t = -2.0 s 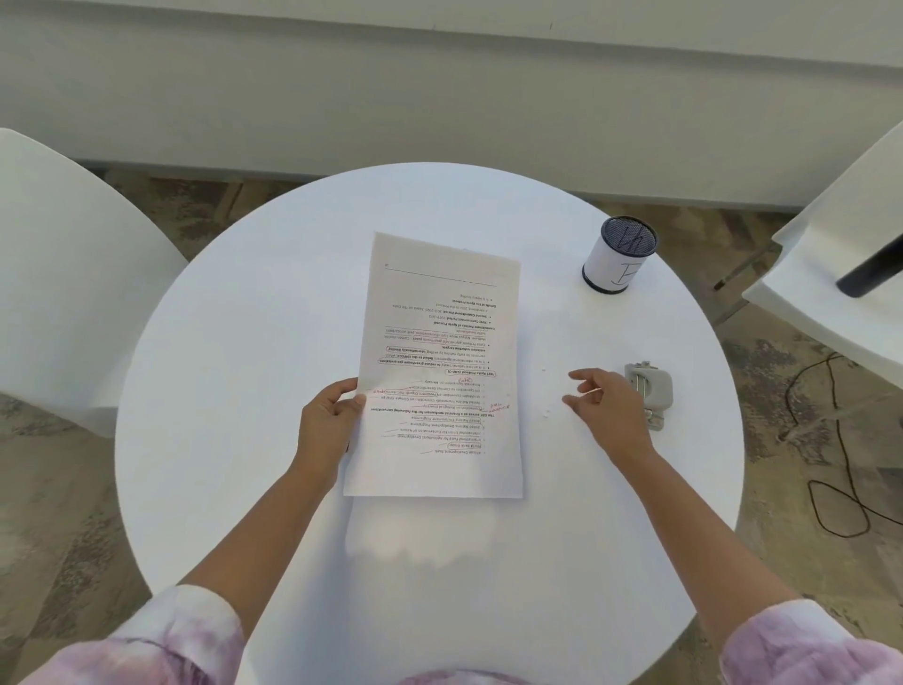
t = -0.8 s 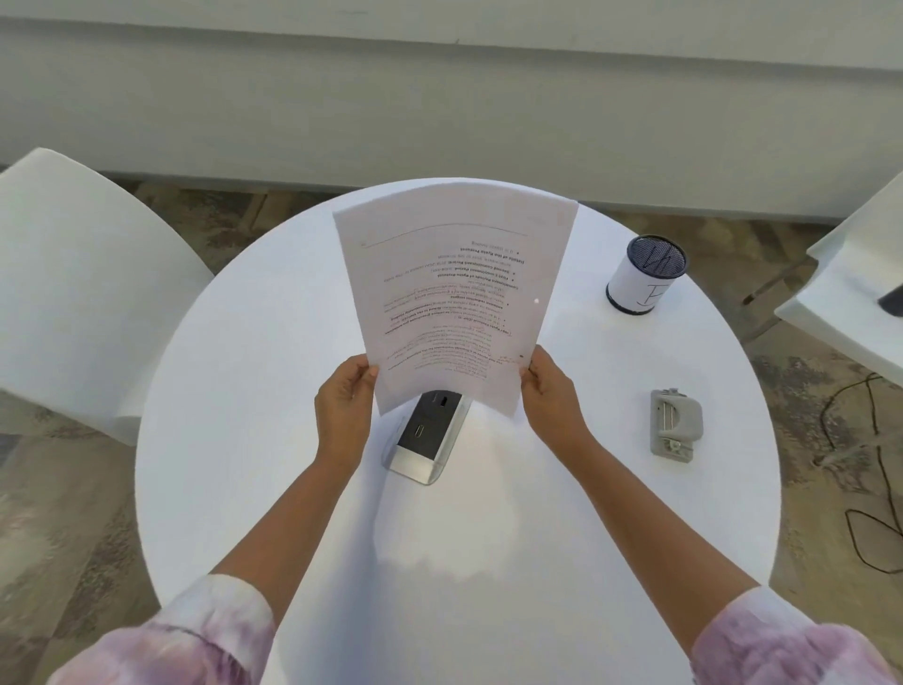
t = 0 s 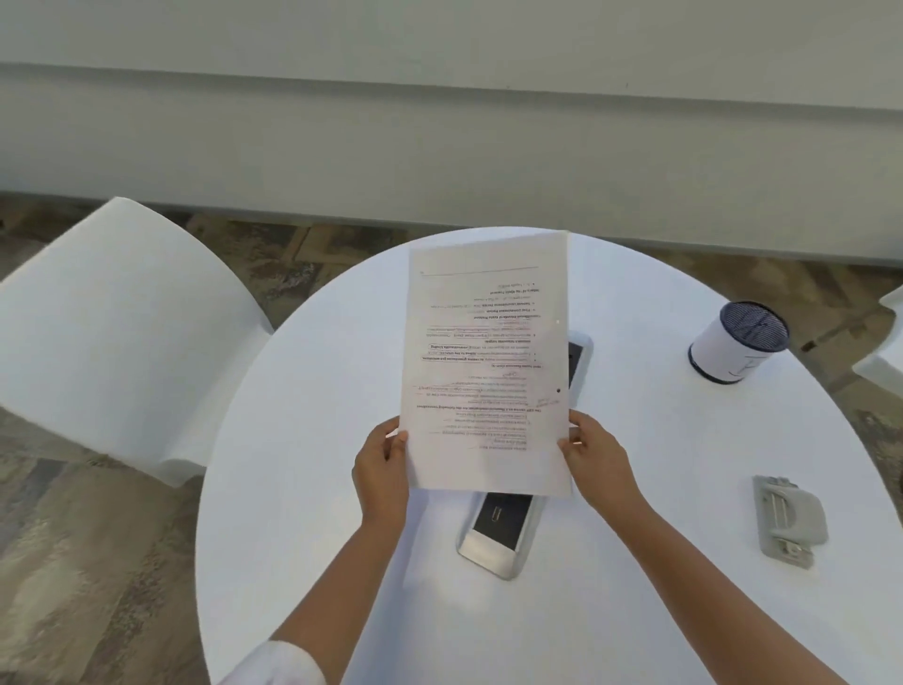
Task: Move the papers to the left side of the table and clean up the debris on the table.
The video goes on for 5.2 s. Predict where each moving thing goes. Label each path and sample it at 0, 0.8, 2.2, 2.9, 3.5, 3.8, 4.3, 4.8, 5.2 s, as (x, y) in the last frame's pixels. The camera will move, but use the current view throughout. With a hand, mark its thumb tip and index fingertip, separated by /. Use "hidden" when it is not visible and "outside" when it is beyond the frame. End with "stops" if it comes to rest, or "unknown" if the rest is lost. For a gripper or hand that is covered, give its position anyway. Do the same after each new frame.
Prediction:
stack of printed papers: (487, 364) (418, 341) (410, 324) stops
left hand: (398, 437)/(403, 421) (342, 367)/(349, 363) (407, 350)/(387, 301) (516, 400)/(492, 329) (553, 465)/(537, 407) (536, 507)/(521, 453) (530, 510)/(513, 460) (532, 484)/(518, 440) (528, 485)/(517, 443)
right hand: (564, 435)/(555, 410) (464, 377)/(468, 361) (506, 371)/(544, 322) (662, 425)/(704, 369) (721, 494)/(736, 447) (718, 526)/(699, 480) (693, 530)/(681, 496) (672, 543)/(667, 528) (665, 540)/(659, 538)

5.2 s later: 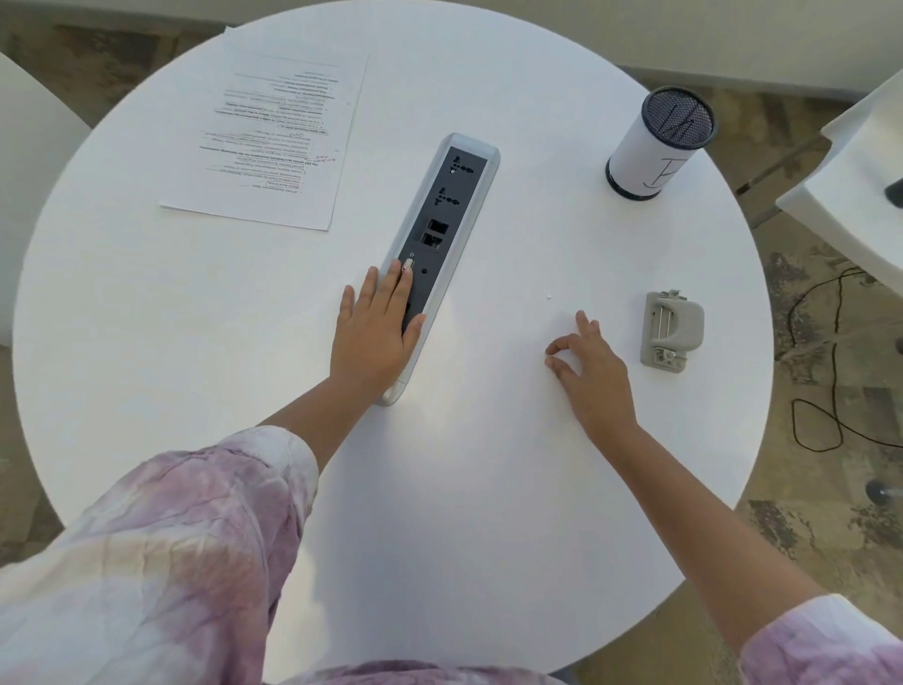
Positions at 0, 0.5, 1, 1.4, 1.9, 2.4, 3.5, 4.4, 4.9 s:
right hand: (552, 357)/(547, 356) (553, 346)/(553, 349) (566, 303)/(554, 303) (561, 294)/(558, 290) (558, 289)/(556, 292) (554, 286)/(550, 295) (548, 291)/(549, 297) (666, 136)/(662, 130) (711, 96)/(703, 89)

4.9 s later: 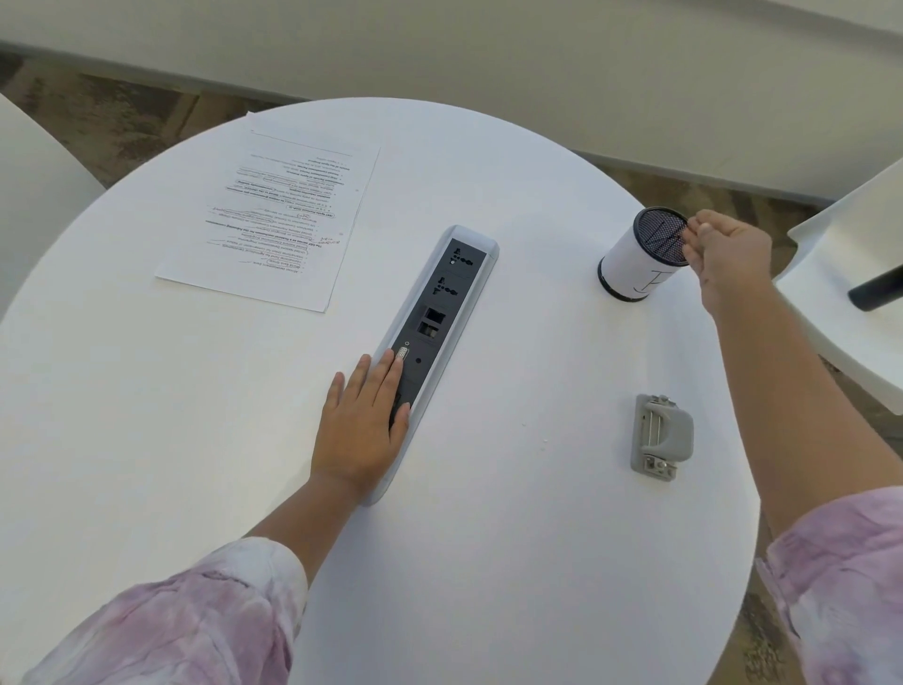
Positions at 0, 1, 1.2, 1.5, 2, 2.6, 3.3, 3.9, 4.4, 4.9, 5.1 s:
right hand: (698, 226)/(690, 217) (556, 443)/(550, 438) (556, 442)/(548, 436) (550, 433)/(547, 436) (563, 411)/(555, 415) (593, 389)/(592, 394) (705, 233)/(705, 234) (706, 227)/(691, 226) (694, 235)/(685, 222) (596, 346)/(588, 338) (568, 425)/(557, 418)

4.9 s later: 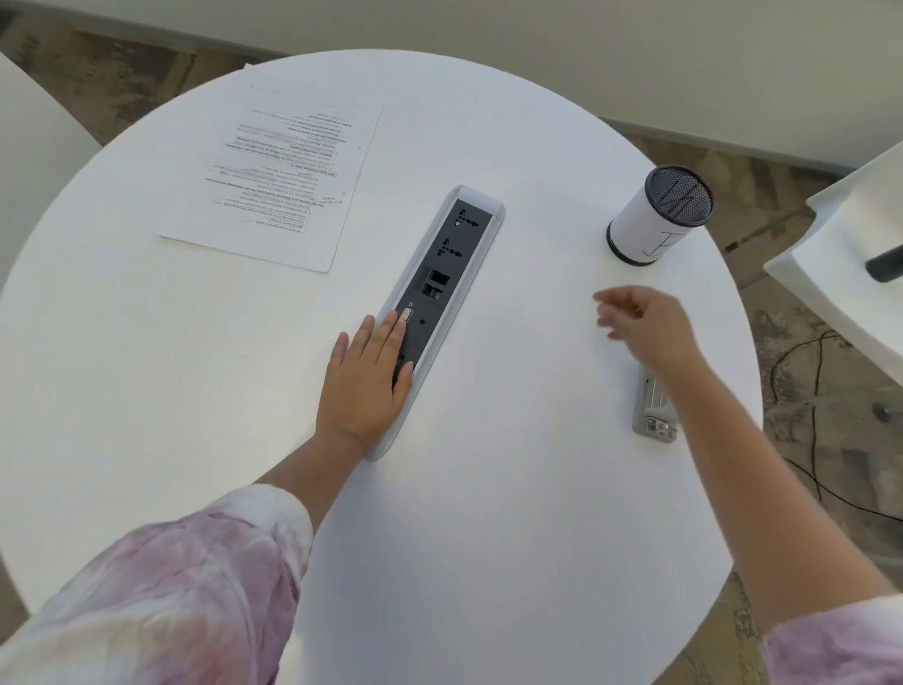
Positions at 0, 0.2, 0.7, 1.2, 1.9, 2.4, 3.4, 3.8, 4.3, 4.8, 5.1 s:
right hand: (601, 310)/(592, 303) (570, 388)/(559, 382) (551, 417)/(549, 414) (552, 413)/(551, 414) (588, 372)/(590, 379) (713, 193)/(710, 201) (567, 343)/(563, 345) (527, 386)/(531, 381) (533, 382)/(533, 389) stops

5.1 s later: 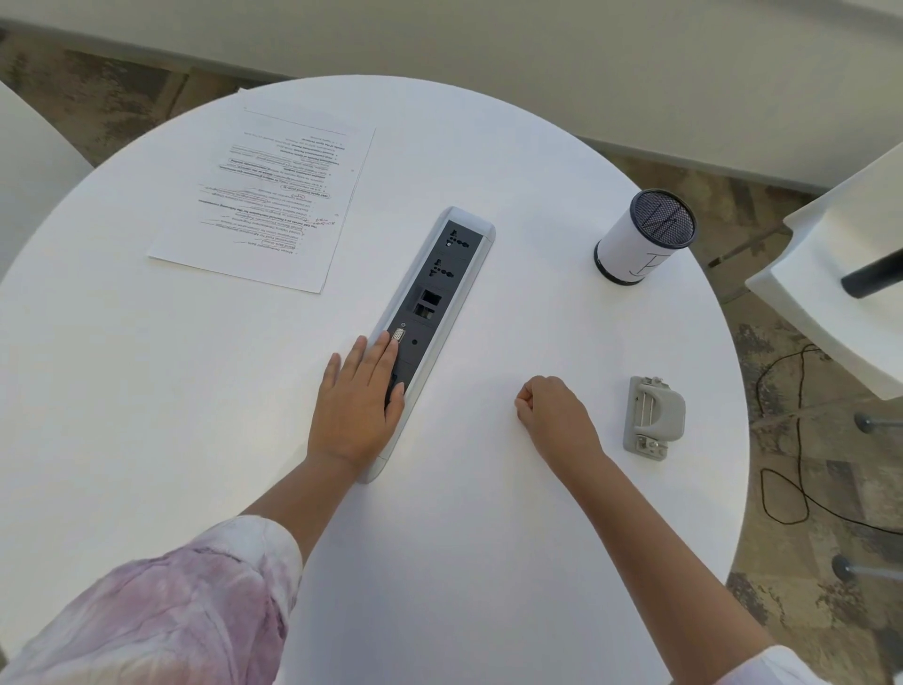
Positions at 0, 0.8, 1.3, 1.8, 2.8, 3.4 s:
left hand: (396, 383)/(390, 344) (397, 381)/(391, 344) (396, 382)/(390, 343) (397, 382)/(392, 344) (405, 385)/(392, 338) (362, 421)/(351, 364)
right hand: (528, 398)/(526, 403) (548, 377)/(549, 392) (522, 399)/(520, 401) (536, 374)/(532, 382) (692, 203)/(680, 221) (510, 415)/(535, 379)

